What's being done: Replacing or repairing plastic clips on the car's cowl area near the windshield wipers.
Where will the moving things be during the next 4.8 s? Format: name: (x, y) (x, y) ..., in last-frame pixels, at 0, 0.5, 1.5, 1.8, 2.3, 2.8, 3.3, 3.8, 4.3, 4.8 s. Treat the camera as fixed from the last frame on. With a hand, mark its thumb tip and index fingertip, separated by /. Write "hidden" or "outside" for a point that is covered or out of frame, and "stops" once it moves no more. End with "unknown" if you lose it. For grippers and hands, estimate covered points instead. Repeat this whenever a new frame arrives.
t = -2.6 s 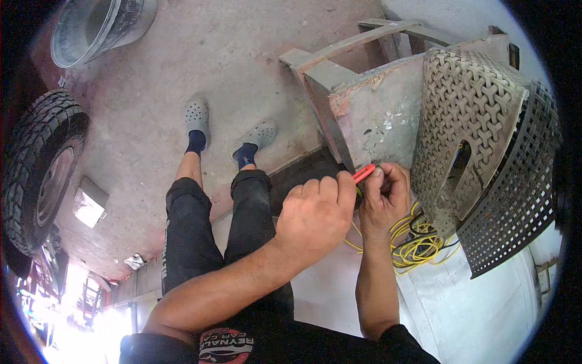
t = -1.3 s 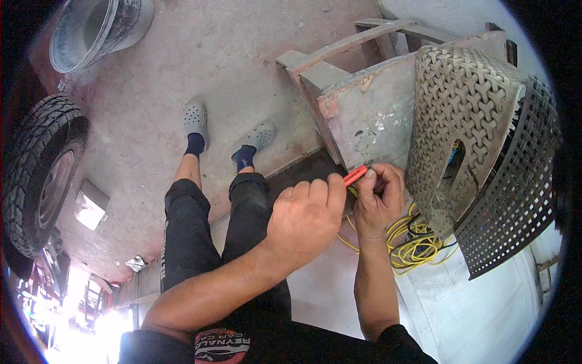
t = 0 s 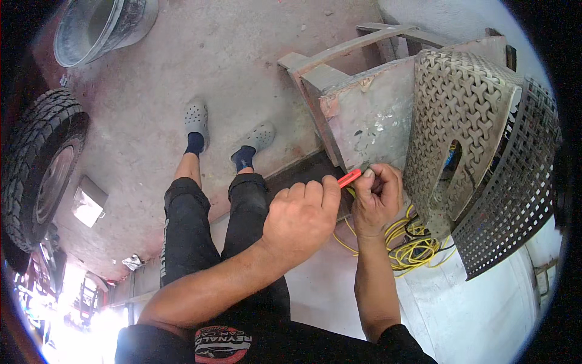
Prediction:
red utility knife: (347, 179) (343, 183) (354, 173) (352, 175) (348, 174) (376, 141) (375, 155) (375, 155) hidden hidden
small dark plastic clip: (366, 168) (367, 169) (369, 165) (368, 165) (375, 169) (394, 208) (399, 282) hidden hidden hidden
left hand: (322, 206)/(327, 178) (329, 203)/(325, 185) (330, 203)/(331, 179) (328, 205)/(330, 183) (327, 198)/(327, 185) (366, 169)/(372, 141) (383, 296)/(410, 288) unknown
right hand: (364, 171)/(373, 166) (368, 171)/(375, 167) (367, 168)/(374, 163) (366, 169)/(372, 164) (375, 173)/(380, 168) (403, 207)/(405, 205) (406, 267)/(404, 264) unknown

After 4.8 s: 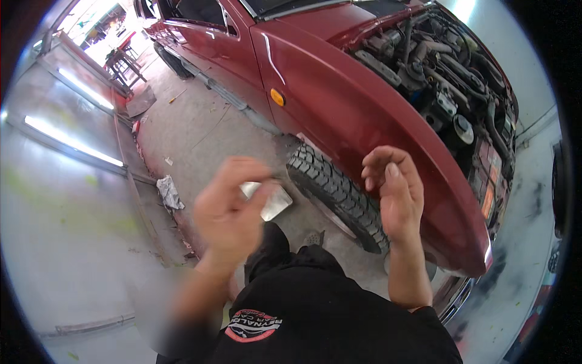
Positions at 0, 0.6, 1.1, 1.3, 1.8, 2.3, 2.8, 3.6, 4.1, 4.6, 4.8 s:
small dark plastic clip: (276, 177) outside hidden hidden hidden (407, 11) stops
left hand: (270, 187)/(266, 172) outside outside outside (406, 8)/(403, 8) (405, 10)/(403, 9) (402, 6)/(403, 7) (405, 8)/(405, 9) (400, 7)/(402, 6) (404, 10)/(404, 9) (405, 8)/(407, 9)
right hand: (389, 165)/(376, 153) (319, 36)/(330, 36) (342, 30)/(348, 25) (342, 31)/(349, 26) (341, 30)/(347, 24) (341, 29)/(347, 23) (344, 27)/(347, 24) (342, 27)/(347, 23) (355, 23)/(362, 22) (407, 12)/(408, 18) (406, 10)/(407, 14)

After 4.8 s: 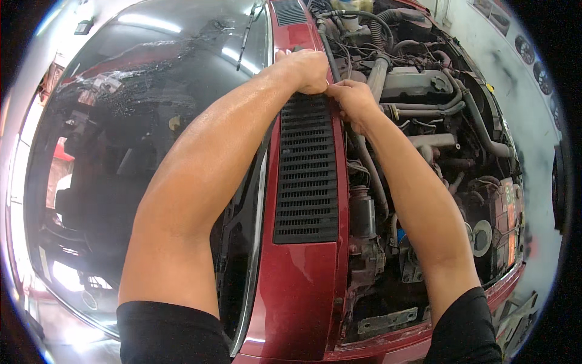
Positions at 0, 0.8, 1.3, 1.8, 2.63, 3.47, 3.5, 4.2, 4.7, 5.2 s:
small dark plastic clip: (315, 87) (320, 89) (317, 88) (316, 90) hidden hidden hidden (318, 99) (317, 89) (321, 93)
left hand: (314, 85)/(312, 77) (312, 88)/(309, 83) (309, 89)/(308, 82) (315, 84)/(297, 86) (300, 84)/(300, 84) (312, 78)/(300, 79) (311, 79)/(300, 80) (315, 91)/(308, 86) (314, 83)/(307, 79) (316, 90)/(312, 89)
right hand: (320, 89)/(324, 93) (323, 105)/(328, 94) (315, 108)/(325, 95) (312, 112)/(323, 99) (314, 104)/(326, 96) (320, 105)/(327, 100) (320, 106)/(327, 100) (318, 106)/(326, 101) (321, 104)/(324, 101) (328, 97)/(325, 94)

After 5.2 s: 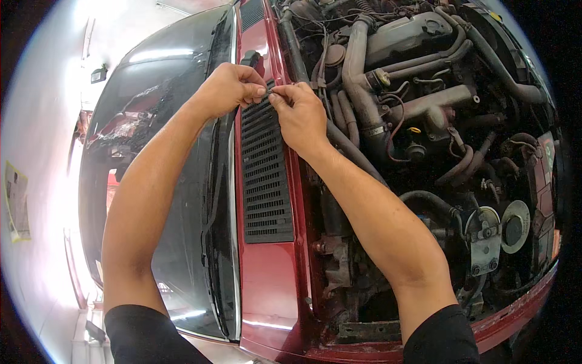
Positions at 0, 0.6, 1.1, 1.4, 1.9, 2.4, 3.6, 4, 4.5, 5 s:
small dark plastic clip: (269, 92) (262, 94) (265, 98) (261, 98) (263, 88) (260, 88) (250, 90) (253, 90) hidden hidden
left hand: (262, 91)/(261, 91) (259, 91)/(259, 93) (258, 97)/(257, 103) (258, 97)/(258, 105) (257, 87)/(252, 83) (257, 92)/(253, 87) (249, 87)/(247, 84) (252, 89)/(251, 85) (255, 88)/(254, 85) (254, 93)/(248, 89)
right hand: (273, 95)/(275, 91) (268, 96)/(270, 96) (268, 100)/(269, 93) (266, 101)/(267, 94) (270, 107)/(280, 98) (270, 124)/(274, 111) (262, 116)/(266, 108) (258, 116)/(267, 107) (261, 118)/(268, 106) (261, 124)/(266, 107)

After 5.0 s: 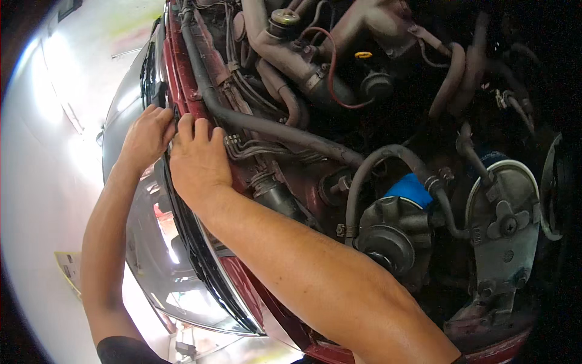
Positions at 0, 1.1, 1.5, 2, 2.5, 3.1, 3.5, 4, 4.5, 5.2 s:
left hand: (171, 124)/(165, 124) (175, 117)/(170, 116) (176, 117)/(172, 127) (176, 116)/(178, 123) (177, 114)/(177, 122) (178, 119)/(181, 126) (176, 121)/(178, 122) (182, 122)/(175, 122) (133, 188)/(131, 180) (289, 337)/(275, 322)
right hand: (182, 153)/(183, 132) (186, 144)/(187, 122) (186, 145)/(188, 122) (185, 146)/(188, 123) (185, 143)/(185, 120) (187, 144)/(186, 123) (189, 142)/(189, 122) (190, 144)/(190, 124) (193, 139)/(195, 118) (179, 105)/(178, 99)

